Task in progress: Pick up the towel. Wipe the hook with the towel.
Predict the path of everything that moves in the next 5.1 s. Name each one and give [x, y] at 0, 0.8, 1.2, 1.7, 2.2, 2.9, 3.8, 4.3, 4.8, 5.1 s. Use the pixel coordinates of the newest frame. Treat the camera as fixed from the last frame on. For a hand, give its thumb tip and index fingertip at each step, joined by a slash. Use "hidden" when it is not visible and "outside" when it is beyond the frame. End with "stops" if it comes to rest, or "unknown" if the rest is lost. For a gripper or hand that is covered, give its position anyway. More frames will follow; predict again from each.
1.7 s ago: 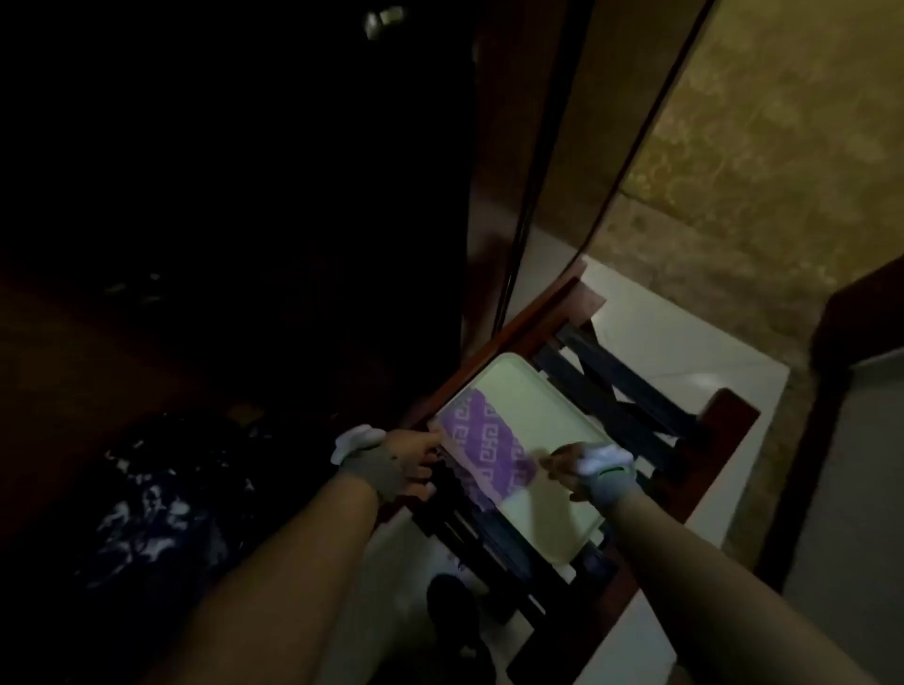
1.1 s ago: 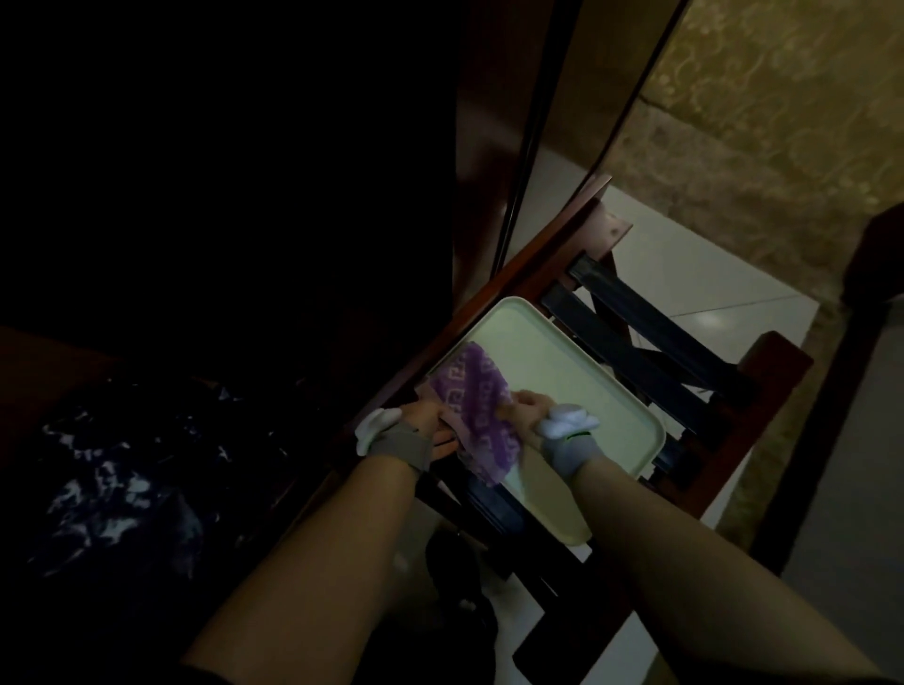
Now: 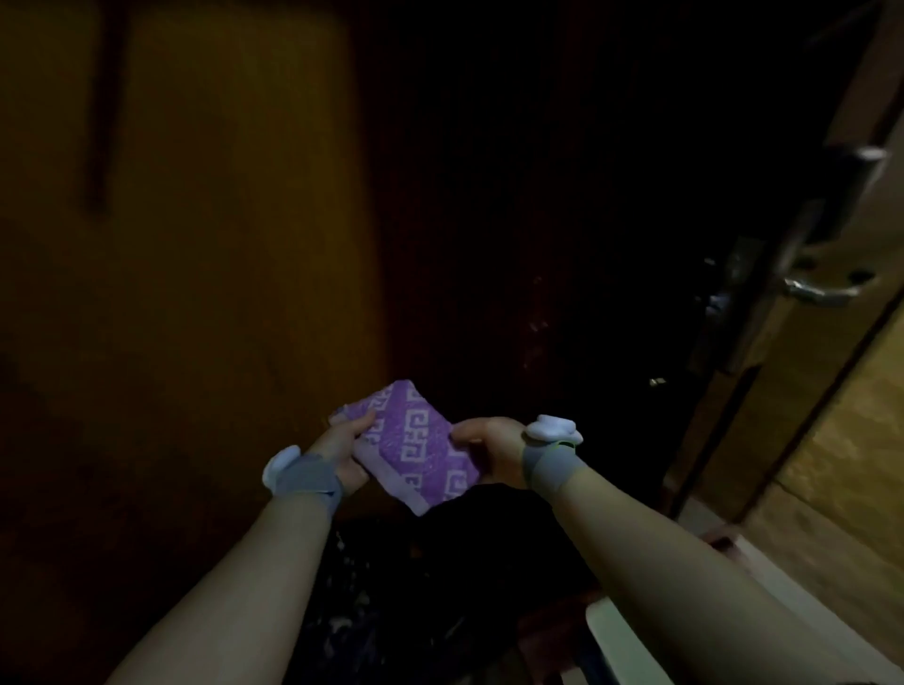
purple patterned towel: [410, 446] outside outside outside outside outside outside outside outside outside
left hand: [381, 415]/[392, 418] outside outside outside outside outside outside outside outside outside
right hand: [453, 444]/[443, 441] outside/[245, 30] outside outside outside outside unknown

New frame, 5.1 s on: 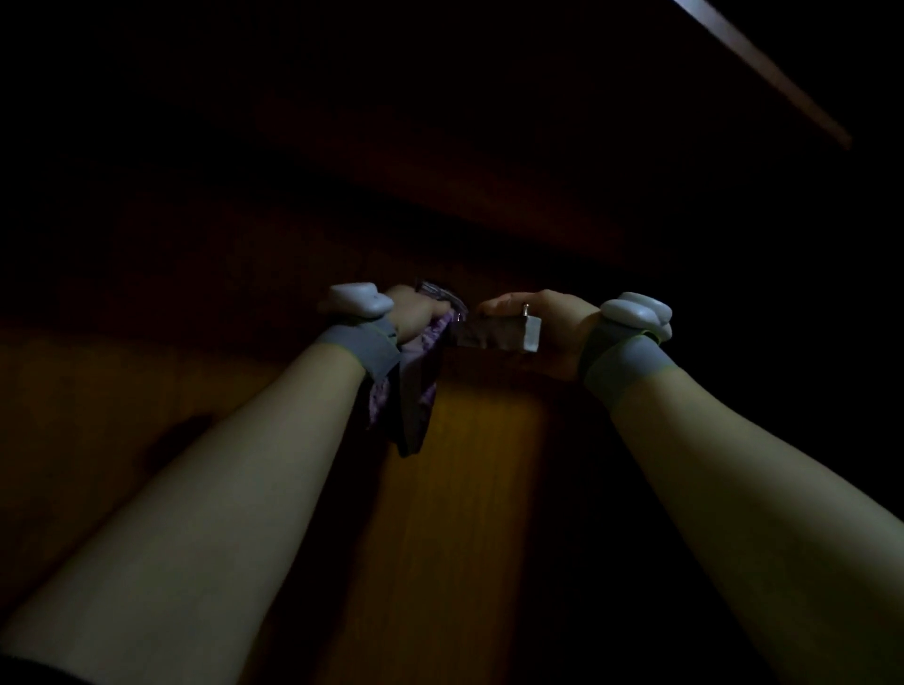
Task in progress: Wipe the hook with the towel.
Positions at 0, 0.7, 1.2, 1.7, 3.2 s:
purple patterned towel: [421, 367] [419, 377] [452, 398] [432, 372] [444, 389]
left hand: [448, 303]/[448, 316] [412, 300]/[420, 318] [425, 320]/[424, 330] [450, 296]/[442, 304] [455, 307]/[451, 314]
right hand: [490, 313]/[470, 312] [493, 310]/[476, 304] [488, 313]/[476, 310] [520, 295]/[514, 310] [518, 300]/[517, 311]

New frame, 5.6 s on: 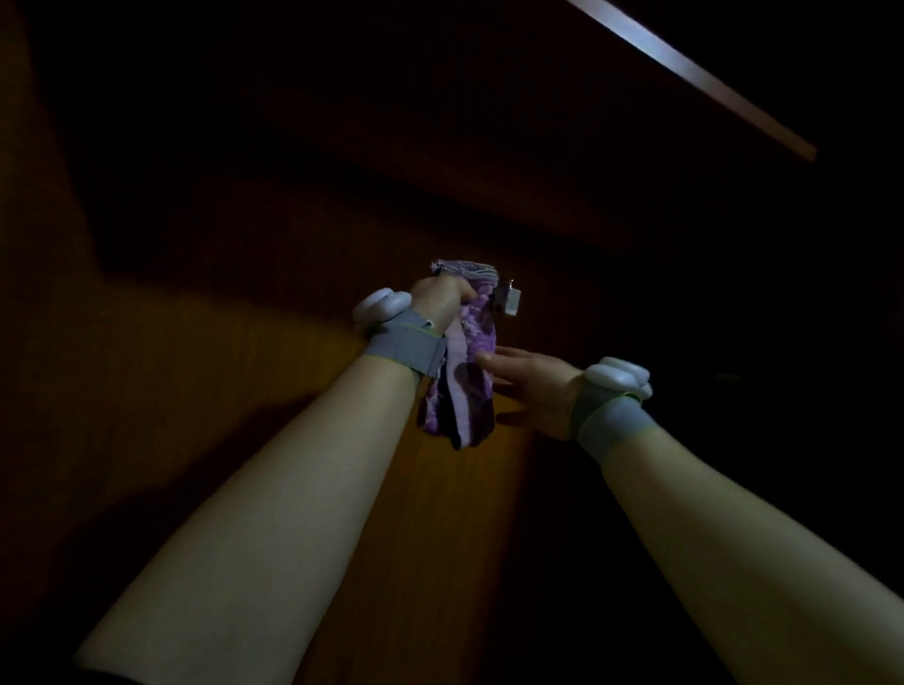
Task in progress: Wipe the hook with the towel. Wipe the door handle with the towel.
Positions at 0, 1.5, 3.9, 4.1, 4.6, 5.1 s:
purple patterned towel: [466, 353] [516, 445] [434, 319] [433, 324] [443, 326] [441, 327]
left hand: [474, 290]/[463, 297] [497, 359]/[511, 366] [492, 268]/[479, 287] [481, 261]/[480, 282] [475, 270]/[483, 291] [474, 272]/[479, 286]
right hand: [468, 365]/[472, 355] [528, 459]/[504, 418] [450, 276]/[429, 287] [443, 279]/[427, 296] [445, 285]/[450, 299] [442, 279]/[437, 294]

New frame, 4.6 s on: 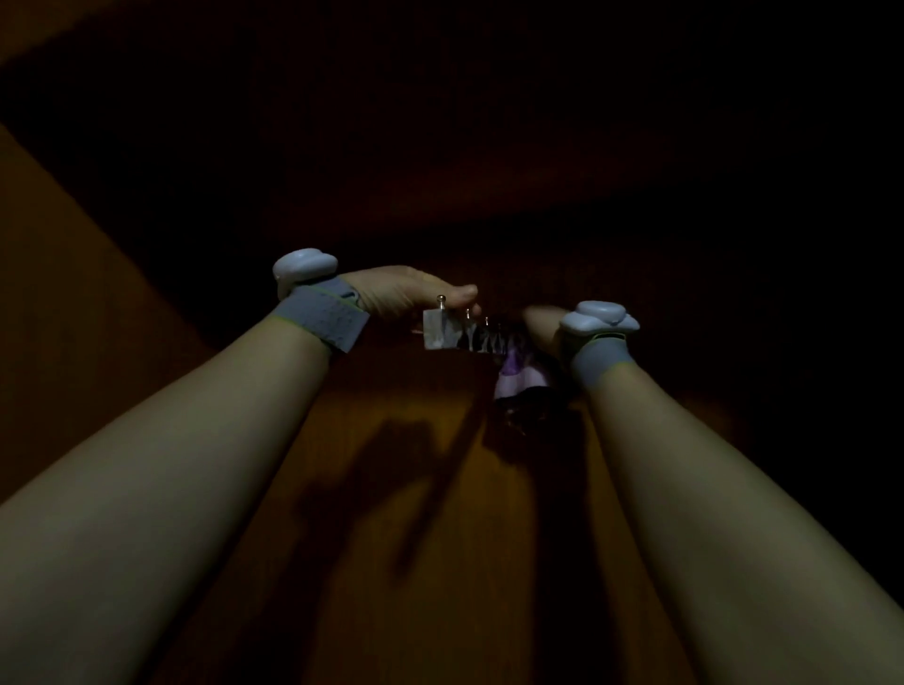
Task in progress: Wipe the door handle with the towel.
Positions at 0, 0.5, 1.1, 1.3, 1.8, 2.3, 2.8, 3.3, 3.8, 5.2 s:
purple patterned towel: [523, 374] [525, 375] [510, 382] [505, 386] [522, 378] [506, 375] [515, 371] [512, 374] [505, 392] [509, 383]
left hand: [476, 297]/[478, 322] [478, 301]/[473, 317] [479, 303]/[469, 317] [479, 303]/[471, 320] [479, 302]/[469, 320] [476, 304]/[469, 312] [477, 304]/[466, 314] [469, 271]/[467, 295] [457, 297]/[458, 307] [422, 297]/[426, 329]
right hand: [514, 321]/[515, 338] [509, 316]/[505, 337] [506, 319]/[512, 351] [513, 339]/[505, 351] [500, 304]/[500, 323] [504, 327]/[492, 332] [514, 317]/[492, 308] [491, 308]/[474, 314] [512, 342]/[490, 339] [458, 290]/[451, 299]

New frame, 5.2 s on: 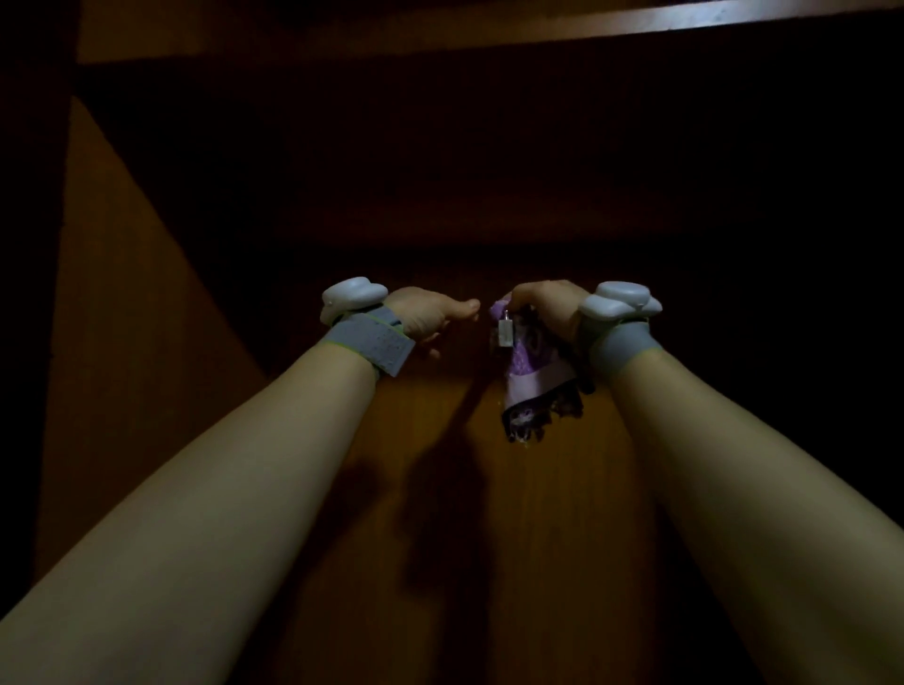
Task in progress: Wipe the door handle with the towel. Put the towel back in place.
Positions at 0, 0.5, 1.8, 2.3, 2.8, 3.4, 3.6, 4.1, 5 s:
purple patterned towel: [537, 367] [520, 373] [497, 400] [487, 405] [491, 460] [596, 588] outside hidden hidden
left hand: [480, 304]/[473, 326] [461, 307]/[464, 329] [481, 353]/[480, 331] [469, 362]/[474, 343] [477, 402]/[483, 391] [526, 430]/[556, 487] [602, 531]/[653, 626] unknown
right hand: [508, 302]/[494, 306] [514, 318]/[512, 327] [505, 319]/[499, 330] [507, 338]/[497, 344] [511, 397]/[510, 399] [628, 508]/[601, 521] [697, 594]/[675, 591] outside unknown

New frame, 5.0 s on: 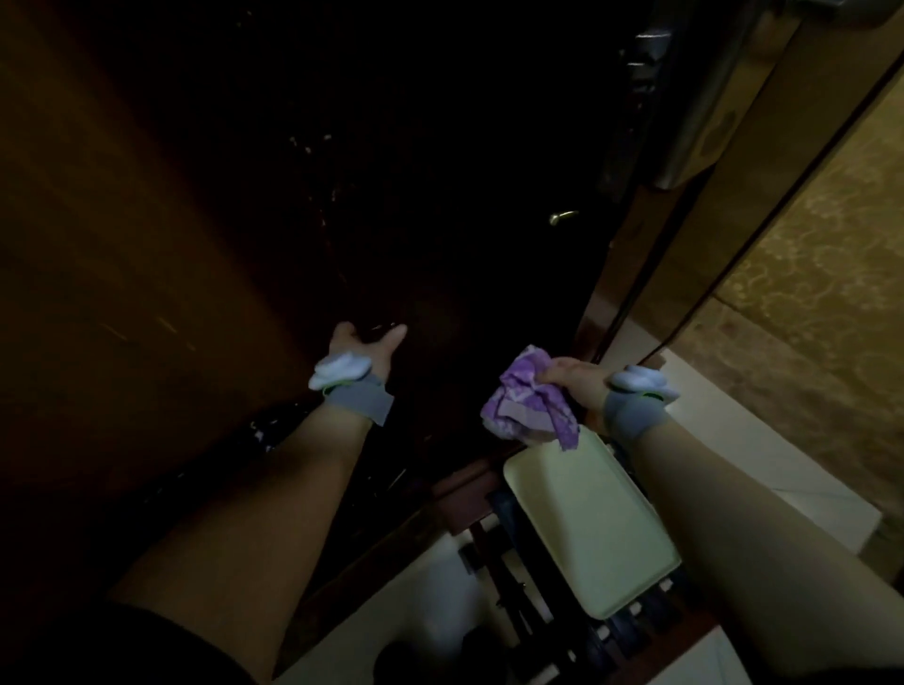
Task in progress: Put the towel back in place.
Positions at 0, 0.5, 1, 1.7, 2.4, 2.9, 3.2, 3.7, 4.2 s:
purple patterned towel: [530, 401] [464, 372] [377, 381] [479, 307] [444, 270] [347, 324] [345, 332] [473, 397] [563, 485]
dark wooden sliding wardrobe door: [452, 184] [379, 202] outside outside outside outside stops
left hand: [403, 321]/[353, 328] [373, 339]/[327, 337] [222, 523]/[202, 502] [341, 190]/[388, 74] [299, 209]/[333, 87] [154, 269]/[148, 176] [182, 289]/[199, 200] [448, 345]/[455, 384] [543, 476]/[546, 478]
right hand: [535, 383]/[535, 380] [473, 347]/[473, 350] [381, 321]/[392, 330] [459, 237]/[503, 216] [435, 197]/[458, 181] [322, 249]/[330, 248] [300, 273]/[324, 252] [490, 349]/[479, 358] [573, 464]/[563, 448]

